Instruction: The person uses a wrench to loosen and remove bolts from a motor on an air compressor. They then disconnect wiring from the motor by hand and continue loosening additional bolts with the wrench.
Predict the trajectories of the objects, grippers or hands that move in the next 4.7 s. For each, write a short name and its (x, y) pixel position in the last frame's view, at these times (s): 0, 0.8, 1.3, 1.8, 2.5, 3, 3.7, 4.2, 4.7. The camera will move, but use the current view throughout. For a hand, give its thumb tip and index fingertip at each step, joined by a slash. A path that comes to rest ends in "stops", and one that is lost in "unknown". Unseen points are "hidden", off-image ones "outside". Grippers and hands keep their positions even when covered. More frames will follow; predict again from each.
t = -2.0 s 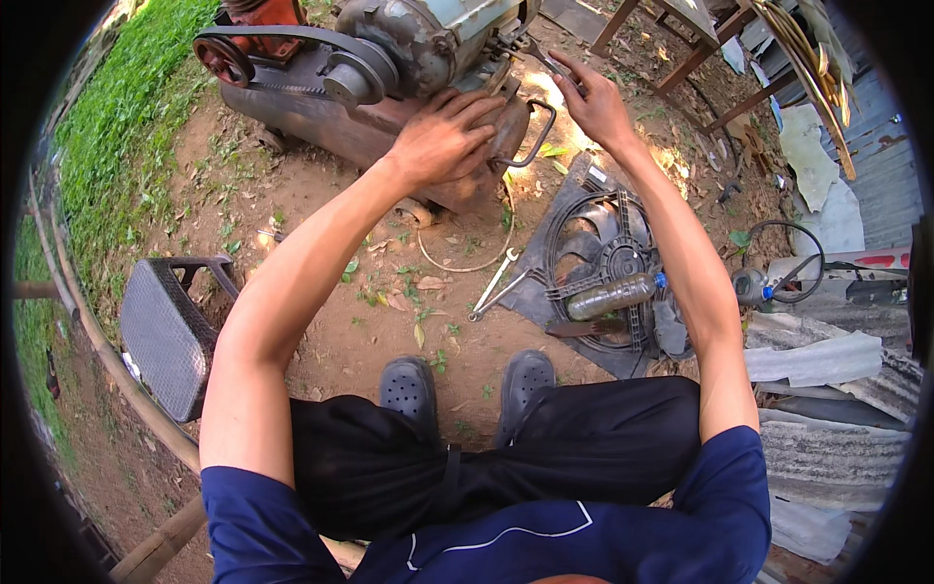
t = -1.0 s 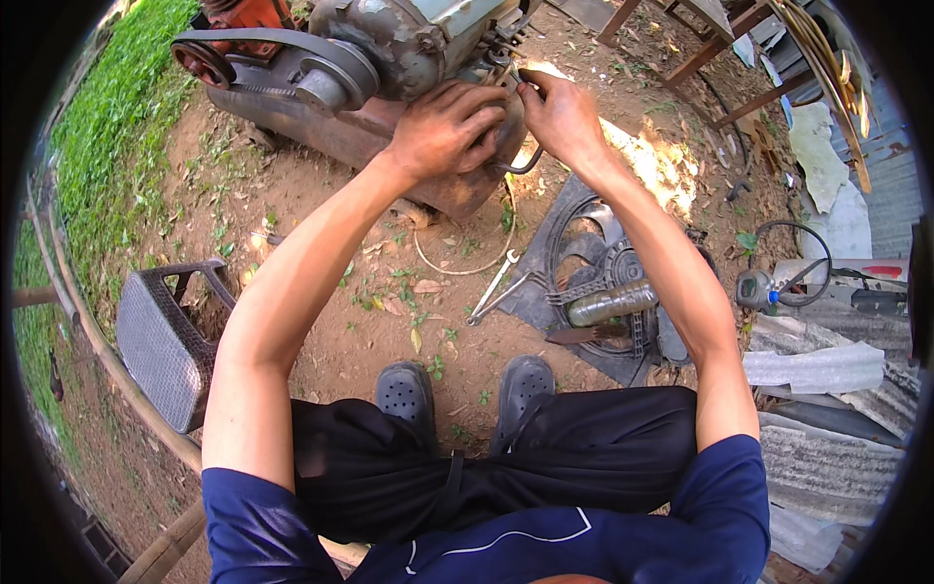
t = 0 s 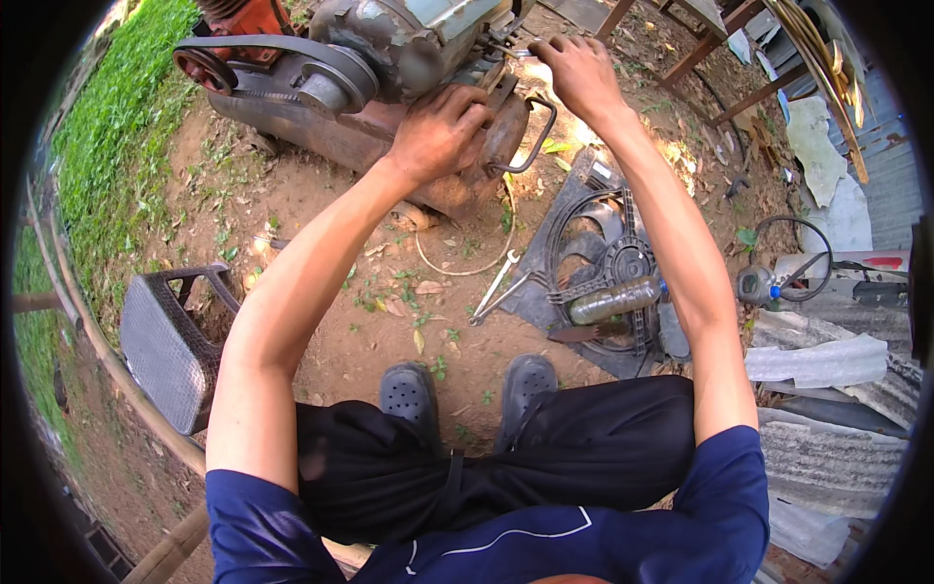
silver combination wrench: (537, 54) (550, 68) (520, 88) (501, 95) (535, 39) (539, 73) (515, 91) (493, 125) (492, 123)
right hand: (553, 61)/(538, 46) (557, 79)/(552, 67) (517, 90)/(514, 89) (494, 91)/(489, 95) (551, 46)/(529, 32) (547, 84)/(545, 70) (507, 92)/(511, 96) (485, 87)/(471, 93) (483, 83)/(493, 75)

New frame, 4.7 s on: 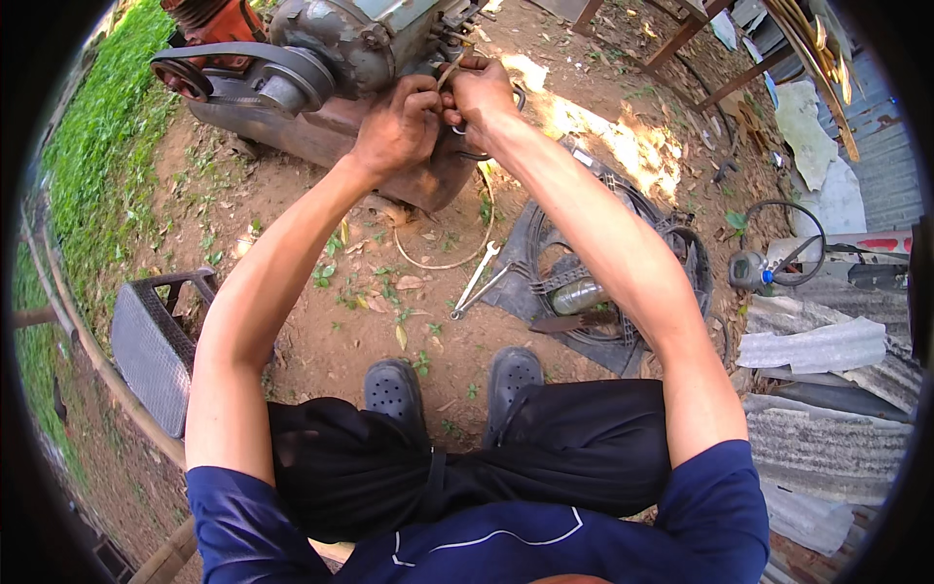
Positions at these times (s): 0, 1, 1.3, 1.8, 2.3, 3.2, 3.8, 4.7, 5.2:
silver combination wrench: (458, 114) (500, 65) (486, 79) (477, 90) (495, 41) (484, 76) (468, 106) (516, 46) (487, 41)
right hand: (446, 74)/(458, 66) (496, 71)/(502, 66) (472, 77)/(488, 73) (458, 69)/(465, 84) (507, 42)/(496, 30) (478, 79)/(486, 80) (449, 73)/(455, 63) (516, 54)/(520, 46) (465, 48)/(467, 41)

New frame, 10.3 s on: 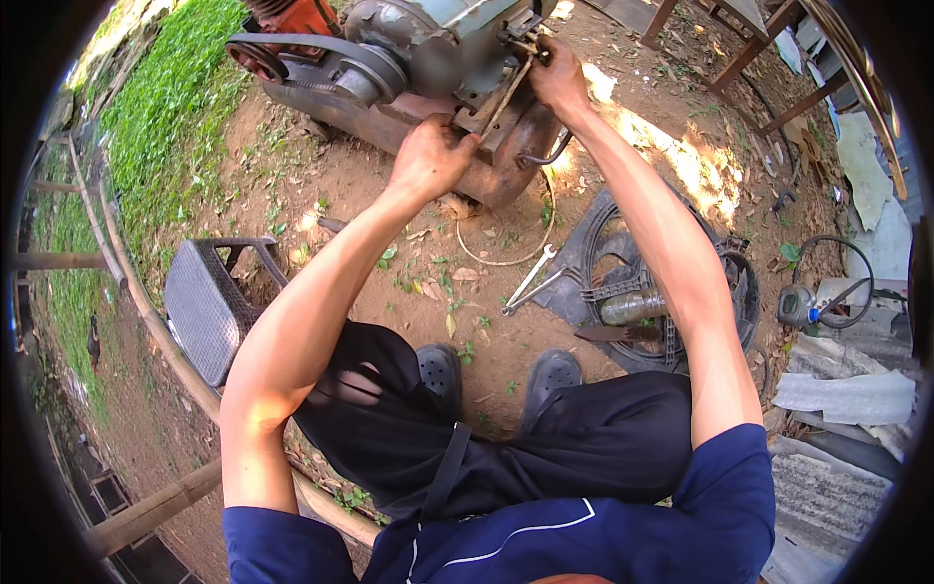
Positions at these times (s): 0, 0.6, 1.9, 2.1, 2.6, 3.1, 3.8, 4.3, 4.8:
silver combination wrench: (540, 53) (555, 51) (568, 39) (560, 47) (566, 53) (556, 57) (624, 53) (713, 175) (725, 52)
left hand: (476, 140)/(446, 128) (484, 119)/(484, 130) (446, 185)/(438, 169) (444, 186)/(437, 169) (455, 176)/(452, 163) (436, 103)/(434, 83) (472, 114)/(462, 111) (693, 171)/(655, 184) (702, 35)/(682, 49)
right hand: (530, 58)/(533, 38) (543, 55)/(544, 37) (530, 44)/(547, 40) (528, 41)/(532, 34) (550, 54)/(547, 42) (539, 53)/(530, 45) (591, 32)/(590, 43) (720, 105)/(670, 115) (737, 40)/(716, 58)

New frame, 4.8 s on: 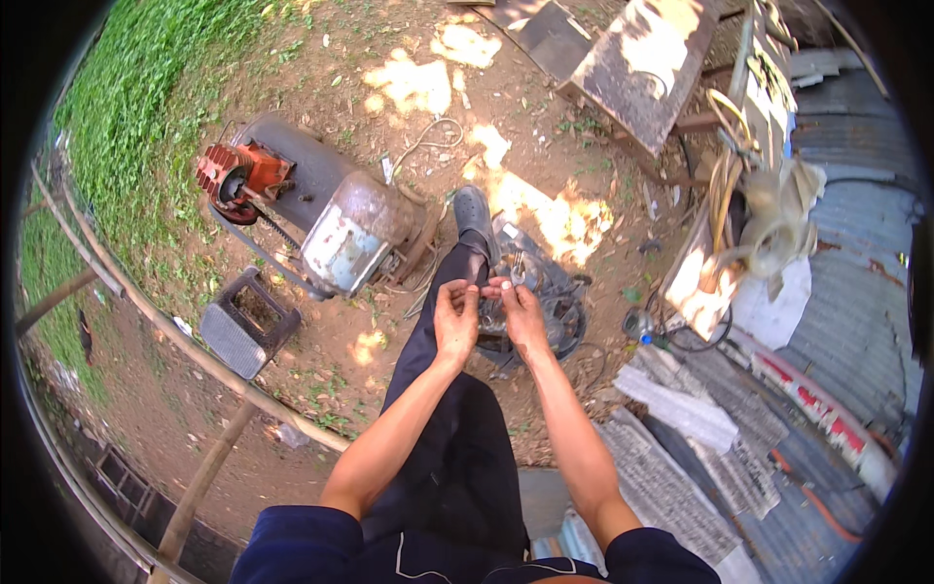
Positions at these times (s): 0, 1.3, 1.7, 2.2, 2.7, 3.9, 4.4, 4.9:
silver combination wrench: (493, 288) hidden hidden (429, 173) (418, 207) (396, 215) (402, 224) (410, 222)
left hand: (473, 288)/(466, 285) (342, 200)/(346, 206) (419, 169)/(421, 172) (446, 229)/(445, 230) (405, 283)/(405, 290) (390, 261)/(375, 268) (390, 251)/(383, 263) (395, 248)/(391, 261)
right hand: (506, 281)/(491, 283) (350, 186)/(355, 192) (411, 144)/(419, 146) (432, 174)/(437, 174) (422, 214)/(421, 226) (382, 236)/(386, 234) (384, 245)/(389, 244) (387, 245)/(393, 245)

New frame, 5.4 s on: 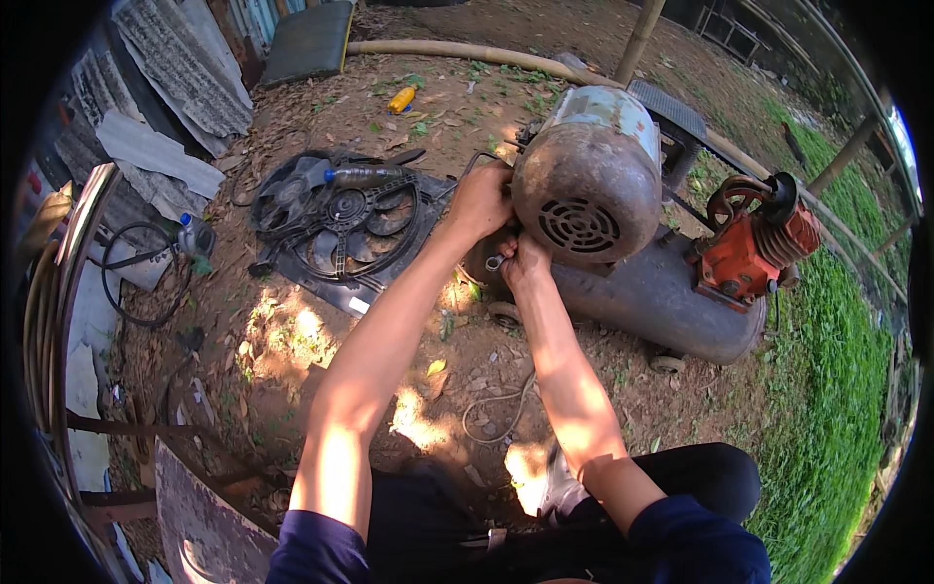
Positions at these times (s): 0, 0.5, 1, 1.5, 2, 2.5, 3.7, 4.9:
silver combination wrench: (504, 255) (506, 254) (507, 257) (508, 260) (523, 264) (520, 292) (417, 341) (458, 286)
small rusty bolt: hidden hidden hidden hidden hidden (507, 251) hidden (437, 287)
left hand: (522, 200)/(514, 178) (522, 197)/(518, 173) (522, 193)/(522, 171) (523, 182)/(521, 169) (505, 177)/(498, 183) (490, 219)/(489, 227) (380, 313)/(380, 318) (428, 287)/(432, 293)
right hand: (523, 211)/(518, 209) (526, 211)/(523, 208) (526, 212)/(518, 212) (524, 215)/(518, 211) (523, 220)/(525, 223) (514, 263)/(506, 254) (420, 347)/(420, 339) (434, 287)/(440, 281)

